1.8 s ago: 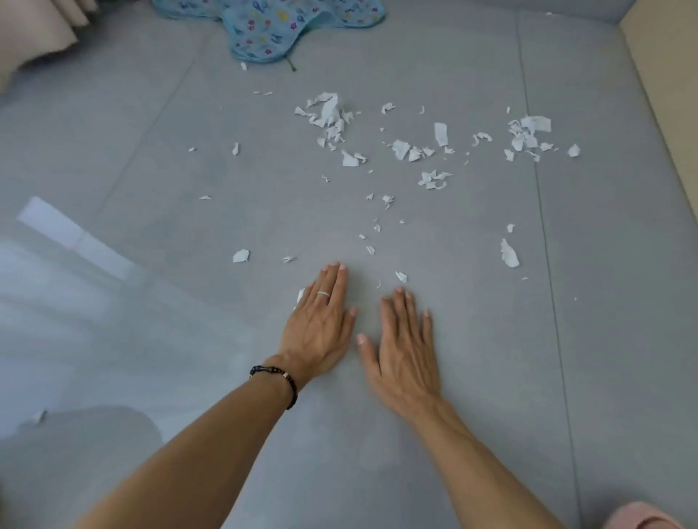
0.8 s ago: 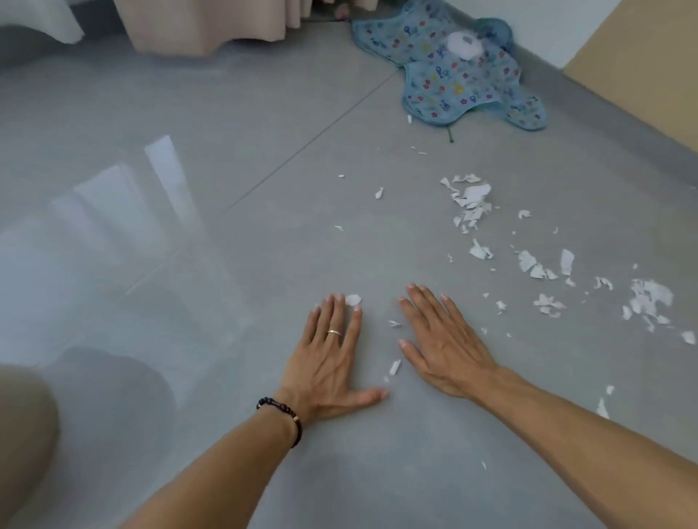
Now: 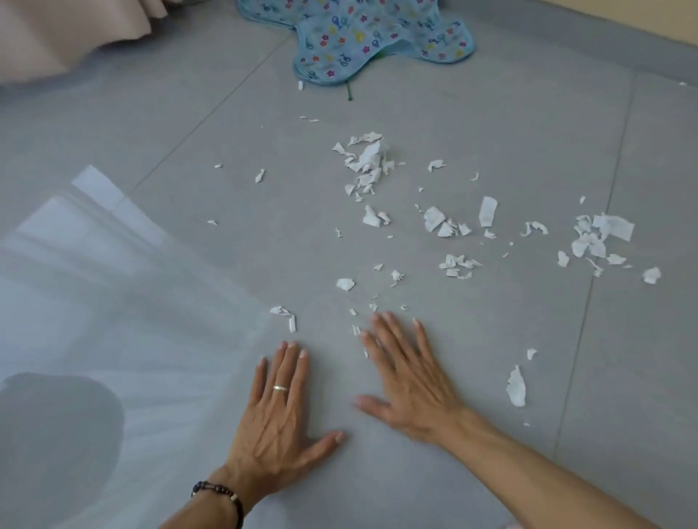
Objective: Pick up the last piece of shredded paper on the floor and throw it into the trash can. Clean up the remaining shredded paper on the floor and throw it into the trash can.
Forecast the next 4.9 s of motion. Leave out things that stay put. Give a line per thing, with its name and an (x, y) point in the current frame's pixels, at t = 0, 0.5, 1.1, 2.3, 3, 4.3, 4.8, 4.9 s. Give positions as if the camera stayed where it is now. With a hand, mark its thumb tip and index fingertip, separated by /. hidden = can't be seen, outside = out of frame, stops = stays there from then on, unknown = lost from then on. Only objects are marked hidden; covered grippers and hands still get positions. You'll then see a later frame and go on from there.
bunch of white shredded paper: (502, 231) (502, 231) (501, 241) (453, 282) (443, 197) outside outside outside
left hand: (343, 429)/(304, 353) (492, 356)/(472, 304) (541, 335)/(517, 276) (472, 291)/(465, 258) (414, 190)/(412, 208) unknown
right hand: (356, 392)/(366, 329) (534, 450)/(566, 382) (611, 249)/(644, 240) (462, 279)/(470, 240) (454, 186)/(463, 210) unknown

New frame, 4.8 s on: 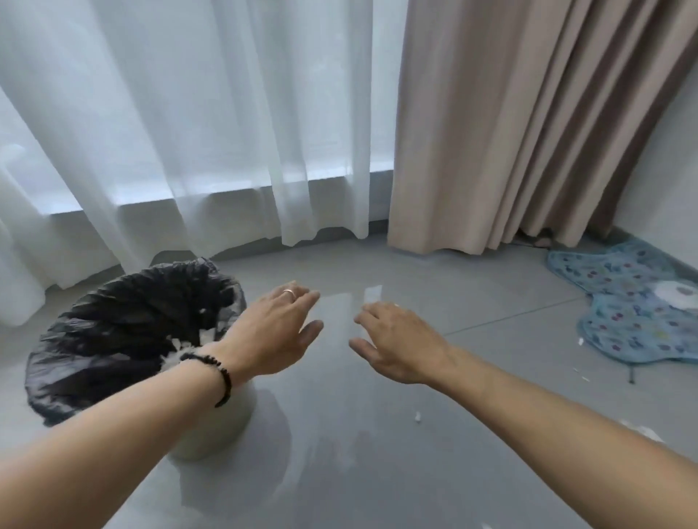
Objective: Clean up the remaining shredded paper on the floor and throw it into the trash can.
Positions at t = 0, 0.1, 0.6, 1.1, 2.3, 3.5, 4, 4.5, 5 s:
bunch of white shredded paper: (643, 433) (643, 433) (643, 433) (633, 464) outside (277, 262) (139, 325) hidden hidden
left hand: (326, 315)/(321, 283) (400, 343)/(395, 311) (533, 408)/(517, 348) (541, 407)/(517, 347) (610, 509)/(613, 504) (260, 250)/(261, 273) (141, 300)/(129, 331) (279, 305)/(274, 278) (464, 416)/(451, 375)
right hand: (352, 332)/(359, 319) (420, 351)/(426, 336) (554, 356)/(565, 340) (555, 393)/(550, 370) (645, 527)/(655, 521) (290, 249)/(298, 264) (172, 272)/(186, 300) (307, 279)/(310, 289) (494, 398)/(501, 382)

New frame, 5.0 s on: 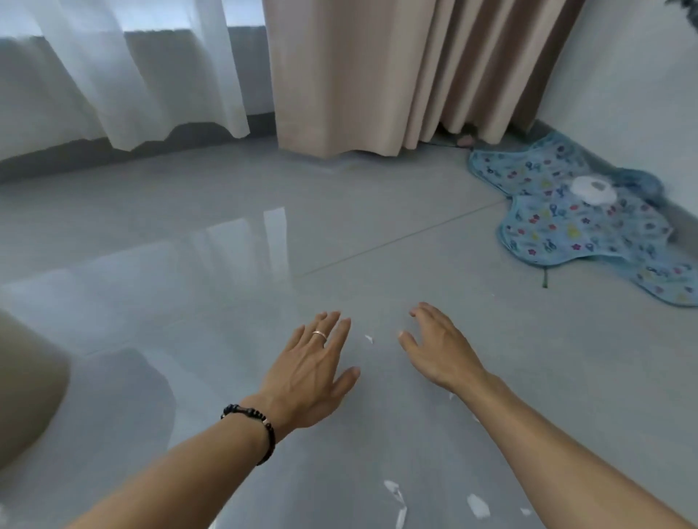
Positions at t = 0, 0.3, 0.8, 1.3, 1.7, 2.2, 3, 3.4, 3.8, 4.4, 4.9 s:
bunch of small white paper scraps: (453, 502) (453, 502) (453, 502) (477, 504) (477, 500) outside (525, 511) (548, 497) (531, 475) (446, 346) outside
left hand: (361, 362)/(347, 310) (387, 357)/(358, 309) (448, 345)/(439, 307) (449, 489)/(456, 425) (457, 524)/(455, 434) outside/(570, 485) outside/(535, 487) (553, 493)/(528, 471) (544, 465)/(525, 465) (365, 268)/(345, 285) outside
right hand: (402, 328)/(411, 307) (462, 297)/(480, 283) (472, 387)/(468, 357) (522, 482)/(539, 444) (513, 504)/(526, 462) outside outside (558, 505)/(578, 512) (564, 493)/(575, 510) (465, 275)/(471, 311) outside

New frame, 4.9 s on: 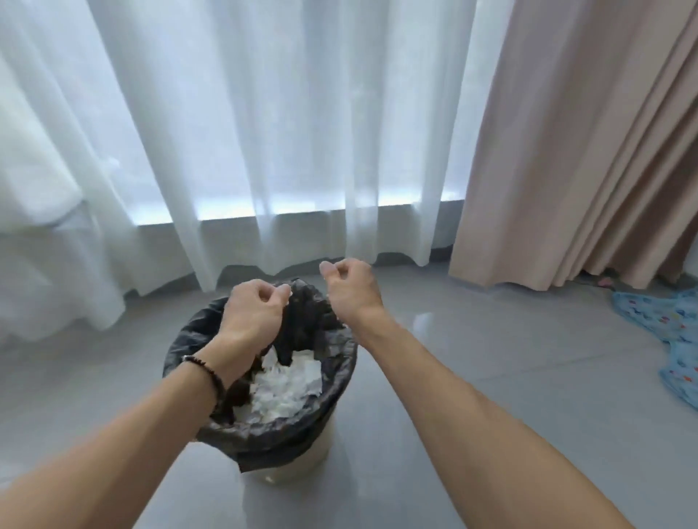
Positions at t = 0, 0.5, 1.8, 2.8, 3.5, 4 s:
left hand: (288, 282)/(287, 302) (261, 318)/(256, 317) outside/(589, 511) outside (567, 479)/(571, 493) (472, 375)/(476, 387)
right hand: (322, 261)/(322, 279) (286, 299)/(303, 313) outside outside outside (519, 395)/(522, 407)

